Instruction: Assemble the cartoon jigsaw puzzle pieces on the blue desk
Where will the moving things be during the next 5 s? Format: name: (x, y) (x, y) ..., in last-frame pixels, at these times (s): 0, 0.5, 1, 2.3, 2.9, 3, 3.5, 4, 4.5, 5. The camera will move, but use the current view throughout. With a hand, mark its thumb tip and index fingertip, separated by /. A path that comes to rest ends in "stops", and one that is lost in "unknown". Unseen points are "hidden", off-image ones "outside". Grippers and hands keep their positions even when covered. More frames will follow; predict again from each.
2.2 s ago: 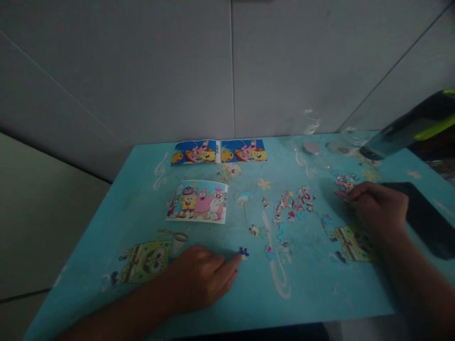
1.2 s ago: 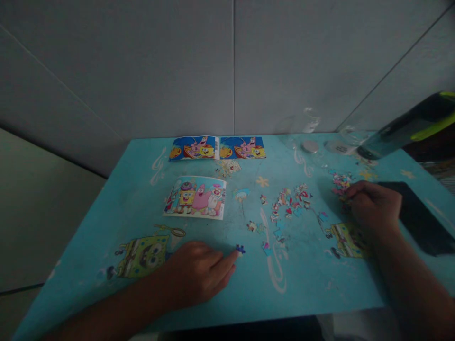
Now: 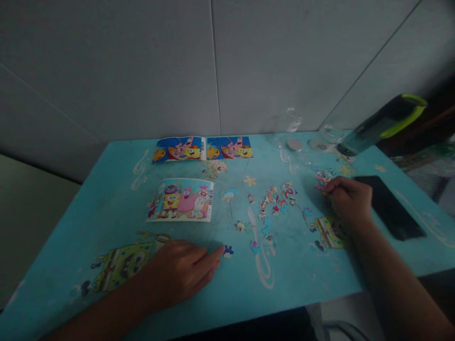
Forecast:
red and white puzzle piece: hidden hidden hidden (306, 227) (306, 237) (306, 235) (308, 238) stops
left hand: (213, 263)/(224, 252) (212, 269)/(228, 256) (216, 271)/(230, 263) stops
right hand: (334, 192)/(327, 192) (334, 193)/(325, 192) (329, 195)/(321, 196) (311, 233)/(306, 230) (310, 240)/(310, 238) (310, 239)/(309, 236) (307, 241)/(313, 247) (308, 245)/(312, 245) (297, 200)/(299, 205) (275, 202)/(269, 196)

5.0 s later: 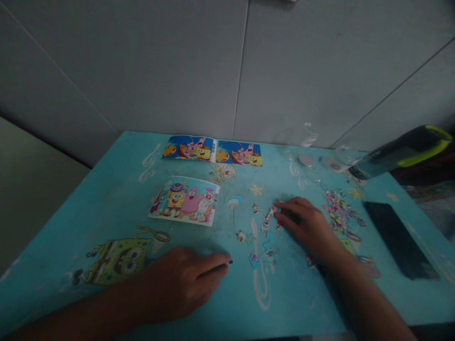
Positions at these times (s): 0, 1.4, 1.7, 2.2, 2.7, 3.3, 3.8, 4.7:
right hand: (280, 216)/(274, 208) (277, 233)/(272, 223) (275, 253)/(272, 244) (286, 228)/(280, 225) (274, 244)/(269, 232) (276, 244)/(275, 240) (294, 215)/(295, 223) (323, 195)/(317, 204)

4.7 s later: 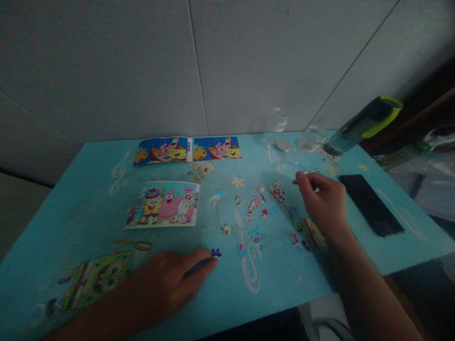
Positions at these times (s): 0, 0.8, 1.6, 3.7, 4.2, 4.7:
right hand: (298, 175)/(294, 185) (282, 187)/(286, 197) (244, 261)/(241, 252) (268, 211)/(250, 206) (289, 192)/(272, 186) (284, 192)/(270, 184)

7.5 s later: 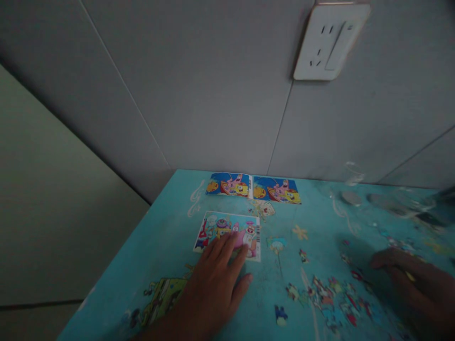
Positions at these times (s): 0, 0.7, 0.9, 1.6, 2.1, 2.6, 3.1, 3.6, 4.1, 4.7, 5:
yellow and teal puzzle piece: (293, 292) (293, 292) (293, 292) (293, 292) (293, 292) (293, 292) (293, 292) (296, 276) stops
white patterned puzzle piece: (304, 256) (303, 253) (304, 255) (300, 275) (297, 293) (300, 279) (303, 267) (302, 267) (304, 267) (304, 274) (303, 273)
left hand: (246, 276)/(250, 248) (245, 271)/(248, 248) (245, 274)/(249, 248) (244, 275)/(248, 248) (244, 276)/(247, 249) (244, 274)/(248, 249) (293, 312)/(294, 285) (296, 317)/(302, 291) stops
right hand: (384, 265)/(375, 266) (307, 261)/(298, 248) (308, 261)/(303, 254) (303, 290)/(292, 272) (296, 305)/(294, 296) (307, 274)/(298, 265) (306, 274)/(302, 266) (309, 265)/(304, 266) (310, 264)/(302, 264) (309, 272)/(302, 272) (308, 272)/(302, 273)

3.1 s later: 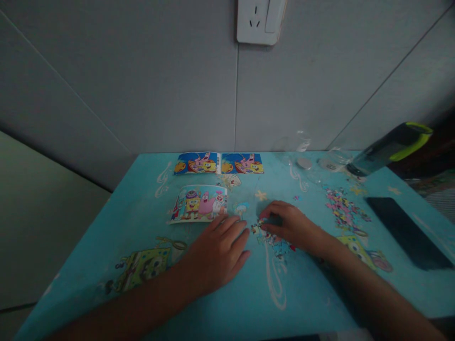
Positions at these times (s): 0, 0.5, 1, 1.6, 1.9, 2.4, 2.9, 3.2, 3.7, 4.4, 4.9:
left hand: (249, 252)/(252, 234) (253, 256)/(259, 238) (251, 255)/(261, 236) (252, 256)/(261, 237) (252, 257)/(261, 237) (252, 256)/(260, 237) (251, 255)/(258, 235) (251, 255)/(258, 233) (252, 257)/(258, 233) (256, 250)/(262, 228) (251, 258)/(258, 240)
right hand: (264, 226)/(261, 221) (265, 218)/(263, 221) (266, 218)/(261, 219) (265, 224)/(262, 226) (266, 225)/(261, 227) (264, 227)/(261, 227) (265, 228)/(261, 227) (264, 229)/(260, 226) (263, 228)/(259, 225) (274, 257)/(263, 241) (273, 265)/(267, 232)

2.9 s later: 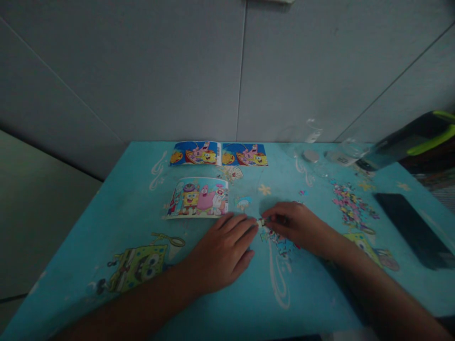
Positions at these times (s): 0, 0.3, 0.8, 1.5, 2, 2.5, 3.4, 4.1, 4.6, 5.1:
yellow and teal puzzle piece: (259, 224) (259, 223) (257, 222) hidden hidden hidden (283, 256) stops
white patterned puzzle piece: (263, 222) (263, 222) (262, 221) hidden hidden hidden (286, 256) stops
left hand: (254, 252)/(262, 232) (254, 252)/(262, 230) (255, 254)/(261, 229) (259, 247)/(265, 224) (254, 256)/(262, 237) (283, 298)/(282, 262) (293, 301)/(286, 262) (293, 303)/(289, 264) stops
right hand: (268, 224)/(264, 222) (267, 225)/(263, 221) (266, 223)/(261, 220) (278, 254)/(266, 237) (277, 263)/(270, 228) (325, 252)/(305, 231) (302, 260)/(285, 248) (302, 245)/(293, 236) (302, 238)/(295, 233) (350, 228)/(344, 225)

